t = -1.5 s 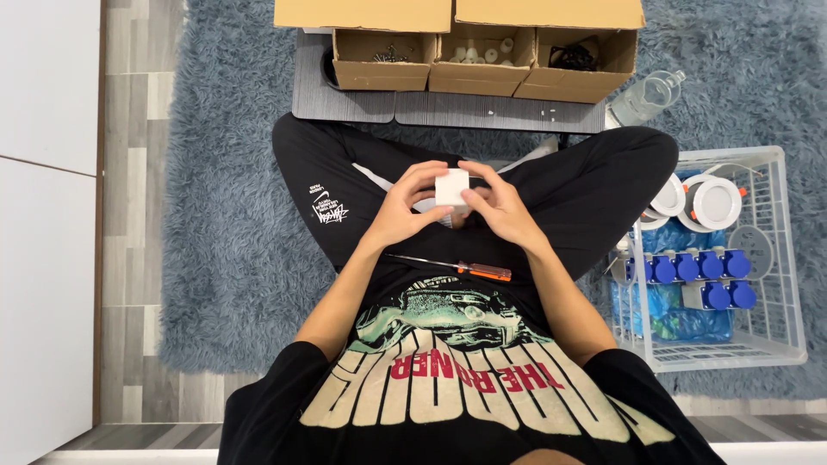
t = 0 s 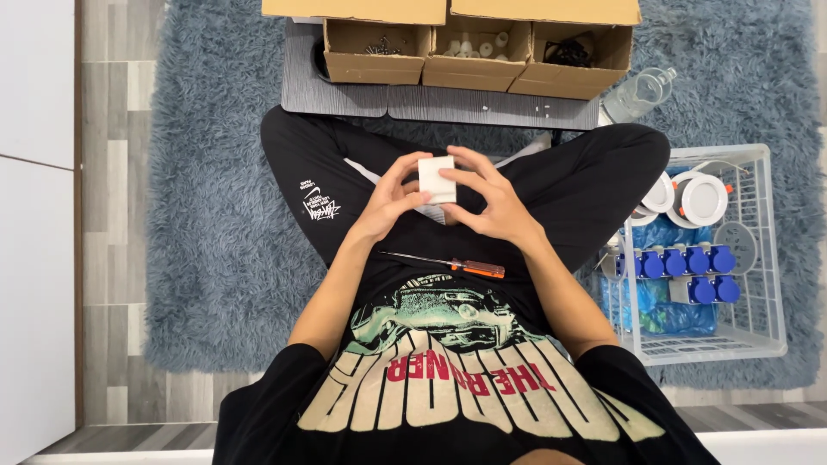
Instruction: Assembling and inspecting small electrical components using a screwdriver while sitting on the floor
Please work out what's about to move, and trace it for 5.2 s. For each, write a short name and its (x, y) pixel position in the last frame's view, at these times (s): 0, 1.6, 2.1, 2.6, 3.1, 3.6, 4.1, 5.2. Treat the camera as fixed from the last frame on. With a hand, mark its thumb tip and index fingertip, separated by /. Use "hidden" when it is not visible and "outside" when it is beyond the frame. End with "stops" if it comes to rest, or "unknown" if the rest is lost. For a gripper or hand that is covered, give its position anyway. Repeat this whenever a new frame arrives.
left hand: (428, 194)/(428, 154) (419, 163)/(424, 164) (432, 181)/(434, 180) (447, 186)/(444, 180) (518, 170)/(500, 151) (532, 178)/(521, 178) (549, 185)/(539, 179) (513, 182)/(509, 179)

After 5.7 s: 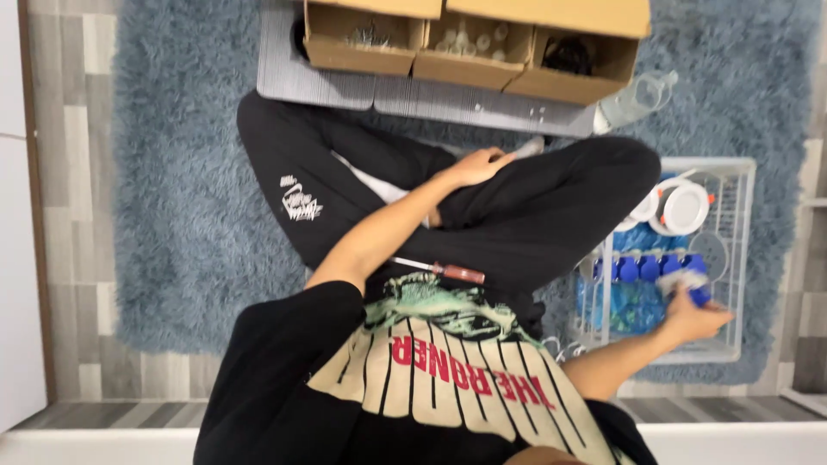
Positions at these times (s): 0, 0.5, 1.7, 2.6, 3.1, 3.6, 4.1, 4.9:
white socket box with blue cap: (685, 284) (447, 205) (347, 153) (371, 156) (381, 158) (382, 158) (382, 159) (389, 151)
left hand: (512, 158)/(505, 159) (464, 166)/(467, 113) (389, 112)/(394, 95) (417, 119)/(410, 95) (401, 119)/(405, 104) (411, 120)/(413, 100) (420, 118)/(403, 101) (439, 54)/(424, 52)
right hand: (687, 279)/(716, 301) (481, 171)/(515, 132) (438, 126)/(447, 106) (413, 135)/(431, 99) stops

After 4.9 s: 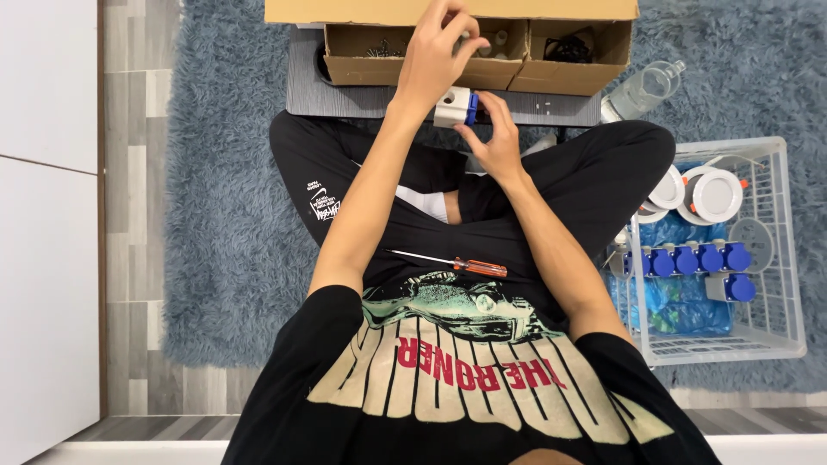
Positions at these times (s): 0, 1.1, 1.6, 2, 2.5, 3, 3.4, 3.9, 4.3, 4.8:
white socket box with blue cap: (455, 107) (460, 105) (435, 112) (426, 111) stops
orange-handled screwdriver: (455, 264) (456, 261) (522, 161) (517, 144) (515, 137) (514, 137) (514, 134) (513, 131) stops
left hand: (485, 41)/(471, 39) (473, 115)/(475, 94) (444, 126)/(447, 100) (432, 126)/(437, 97) (434, 125)/(436, 96) (433, 121)/(435, 94) (431, 121)/(435, 93) (428, 125)/(432, 95) stops
right hand: (455, 127)/(475, 93) (477, 274)/(471, 257) (561, 171)/(557, 163) (555, 148)/(551, 144) (552, 138)/(547, 134) (546, 129)/(541, 136) (548, 130)/(537, 123) (548, 125)/(538, 121) (542, 127)/(541, 116) (542, 129)/(543, 114)

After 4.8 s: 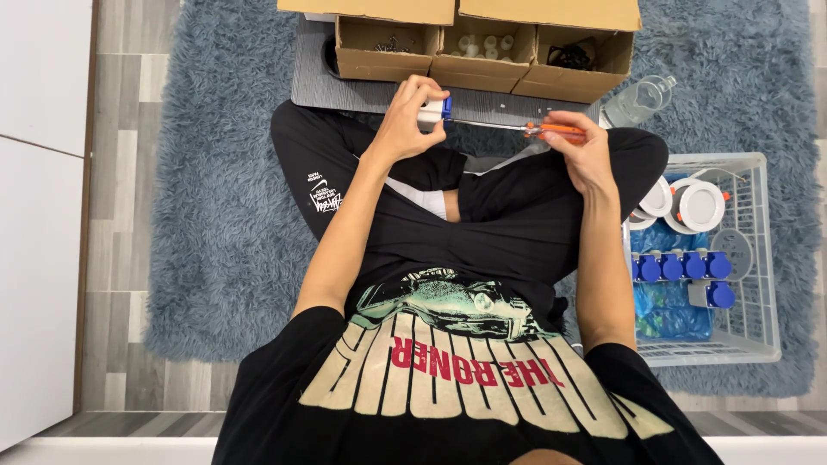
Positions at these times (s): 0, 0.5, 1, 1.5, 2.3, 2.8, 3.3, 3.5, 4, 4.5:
right hand: (549, 131)/(550, 117) (554, 130)/(553, 123) (553, 124)/(549, 125) (554, 122)/(546, 126) (552, 123)/(549, 124) (555, 121)/(548, 124) (549, 133)/(555, 117) (557, 121)/(553, 123) (562, 118)/(556, 116) (562, 117)/(558, 119)

